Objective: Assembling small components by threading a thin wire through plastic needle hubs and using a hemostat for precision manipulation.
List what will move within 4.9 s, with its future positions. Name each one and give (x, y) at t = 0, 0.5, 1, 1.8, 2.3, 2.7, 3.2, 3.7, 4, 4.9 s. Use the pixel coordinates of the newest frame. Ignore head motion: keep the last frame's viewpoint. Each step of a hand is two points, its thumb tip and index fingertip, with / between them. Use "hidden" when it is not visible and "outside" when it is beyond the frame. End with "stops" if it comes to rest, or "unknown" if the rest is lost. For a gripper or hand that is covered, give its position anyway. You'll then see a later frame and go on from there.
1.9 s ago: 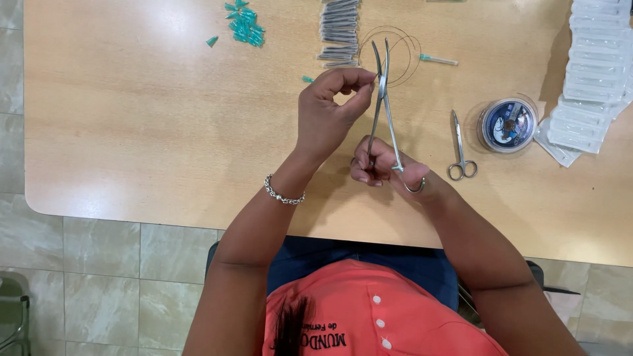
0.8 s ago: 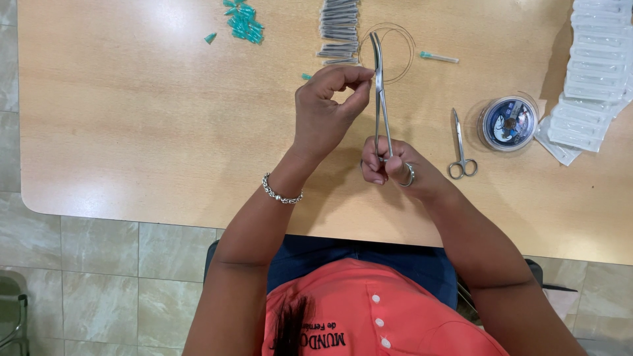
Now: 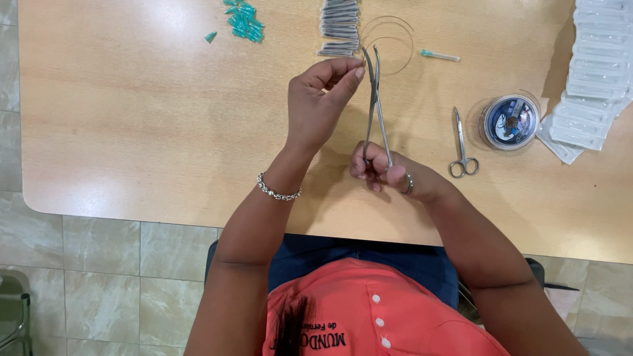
curved steel hemostat: (376, 107) (384, 100) (383, 99) (381, 101) (382, 100) (382, 99) (381, 100) (380, 99) (395, 96) (387, 100)
thin dark thread with needle: (381, 51) (385, 67) (388, 68) (387, 71) (386, 71) (384, 70) (384, 71) (385, 71) (378, 63) (385, 61)
left hand: (361, 72)/(362, 66) (376, 86)/(376, 75) (368, 87)/(372, 74) (368, 88)/(371, 75) (366, 86)/(374, 77) (367, 87)/(373, 79) (368, 87)/(374, 79) (367, 85)/(373, 80) (356, 73)/(360, 64) (373, 87)/(377, 76)
right hand: (402, 168)/(362, 171) (429, 164)/(364, 169) (421, 161)/(376, 171) (420, 161)/(371, 174) (423, 158)/(380, 173) (415, 156)/(383, 171) (413, 158)/(383, 172) (400, 162)/(387, 172) (416, 160)/(379, 164) (437, 158)/(375, 174)

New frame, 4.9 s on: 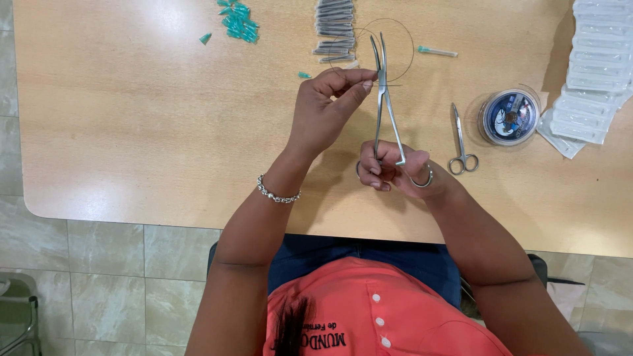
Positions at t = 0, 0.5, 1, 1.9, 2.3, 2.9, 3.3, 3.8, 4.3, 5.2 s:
curved steel hemostat: (383, 97) (379, 97) (379, 98) (370, 142) (350, 153) (361, 153) stops
thin dark thread with needle: (380, 57) (380, 59) (382, 58) (317, 29) (338, 32) (400, 80) (404, 96) (402, 96) (396, 111) (389, 105)
left hand: (369, 84)/(373, 73) (364, 84)/(368, 83) (363, 89)/(364, 94) (296, 43)/(303, 33) (300, 45)/(304, 43) (390, 120)/(390, 114) (389, 129)/(390, 120) (391, 128)/(393, 123) (385, 106)/(390, 90) (388, 117)/(398, 94)
right hand: (435, 155)/(373, 172) (416, 153)/(383, 171) (418, 154)/(379, 173) (371, 206)/(378, 168) (391, 179)/(377, 134) (408, 105)/(407, 99) (409, 108)/(411, 117) (401, 110)/(407, 115) (389, 123)/(390, 128) (398, 120)/(399, 123)

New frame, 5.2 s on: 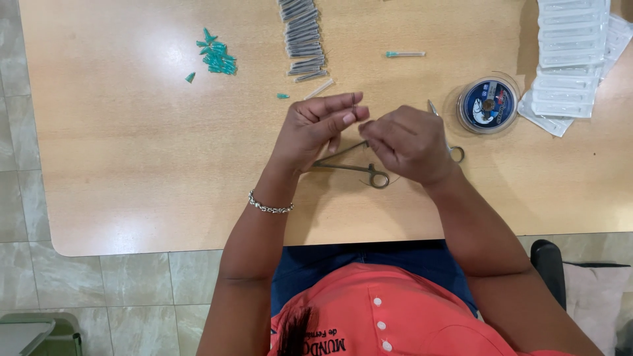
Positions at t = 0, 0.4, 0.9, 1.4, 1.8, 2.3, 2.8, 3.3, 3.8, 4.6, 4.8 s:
thin dark thread with needle: (357, 112) (358, 109) (359, 105) (360, 104) (377, 119) (372, 116) (369, 107) (358, 99) (365, 109) (360, 127) (366, 124)
left hand: (358, 123)/(365, 100) (359, 124)/(366, 102) (360, 116)/(365, 97) (362, 115)/(366, 94) (371, 131)/(377, 122) (370, 125)/(373, 116) (369, 111)/(370, 104) (359, 105)/(359, 96) (365, 119)/(361, 113) (364, 133)/(355, 109) (368, 130)/(362, 103)
right hand: (367, 125)/(369, 128) (368, 121)/(372, 126) (367, 122)/(373, 127) (365, 117)/(373, 122) (380, 105)/(382, 109) (386, 108)/(384, 112) (383, 110)/(379, 116) (374, 118)/(368, 113) (369, 119)/(391, 103) (364, 131)/(364, 124) (366, 122)/(368, 122)

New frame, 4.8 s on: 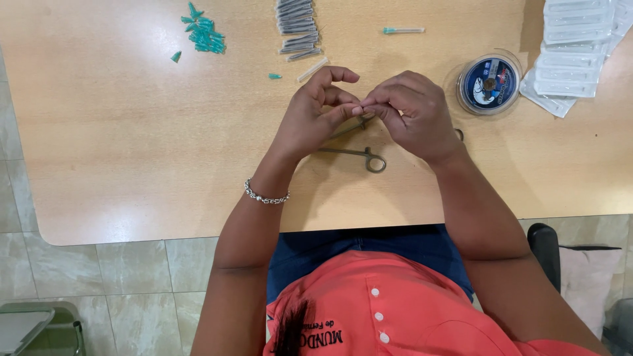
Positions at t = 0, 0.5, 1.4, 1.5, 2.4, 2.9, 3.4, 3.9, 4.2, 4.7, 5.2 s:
thin dark thread with needle: (362, 106) (366, 98) (365, 99) (366, 97) (364, 91) (359, 106) (353, 98) (362, 98) (364, 93) (372, 86) (368, 89)
clear plastic needle cap: (313, 69) (313, 69) (313, 69) (313, 69) (313, 69) (313, 69) (313, 69) (313, 69) (313, 69) (358, 87) (358, 90)
left hand: (364, 113)/(357, 83) (365, 105)/(365, 99) (359, 104)/(362, 103) (361, 103)/(363, 101) (358, 95)/(359, 94) (355, 107)/(356, 104) (353, 107)/(355, 106) (325, 82)/(321, 74) (311, 72)/(316, 61) (339, 93)/(362, 82) (346, 92)/(363, 83)
right hand: (362, 103)/(365, 103) (372, 91)/(374, 95) (362, 106)/(356, 77) (358, 109)/(357, 75) (355, 105)/(360, 77) (358, 114)/(351, 77) (356, 105)/(350, 97) (368, 94)/(368, 94) (370, 89)/(370, 89) (378, 84)/(378, 84) (373, 82)/(374, 84)

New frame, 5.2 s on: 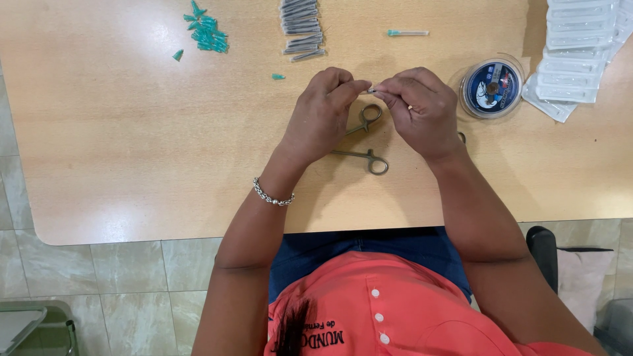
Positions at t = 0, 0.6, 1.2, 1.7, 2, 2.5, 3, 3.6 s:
thin dark thread with needle: (373, 91) (373, 94) (376, 94) (372, 97) (371, 104) (369, 101) (365, 104) (361, 102)
clear plastic needle cap: (363, 92) (364, 94) (364, 96) (358, 98) (357, 101) (355, 104) (353, 107) hidden
left hand: (350, 93)/(367, 85) (352, 93)/(368, 90) (362, 97)/(374, 90) (368, 99)/(371, 95) (363, 109)/(366, 111) (364, 108)/(368, 107) (362, 108)/(368, 86) (360, 108)/(359, 82)
right hand: (378, 84)/(379, 86) (366, 99)/(371, 84) (383, 88)/(381, 79) (374, 98)/(376, 86) (369, 108)/(374, 94) (368, 105)/(371, 100) (368, 100)/(369, 97) (363, 105)/(363, 102)

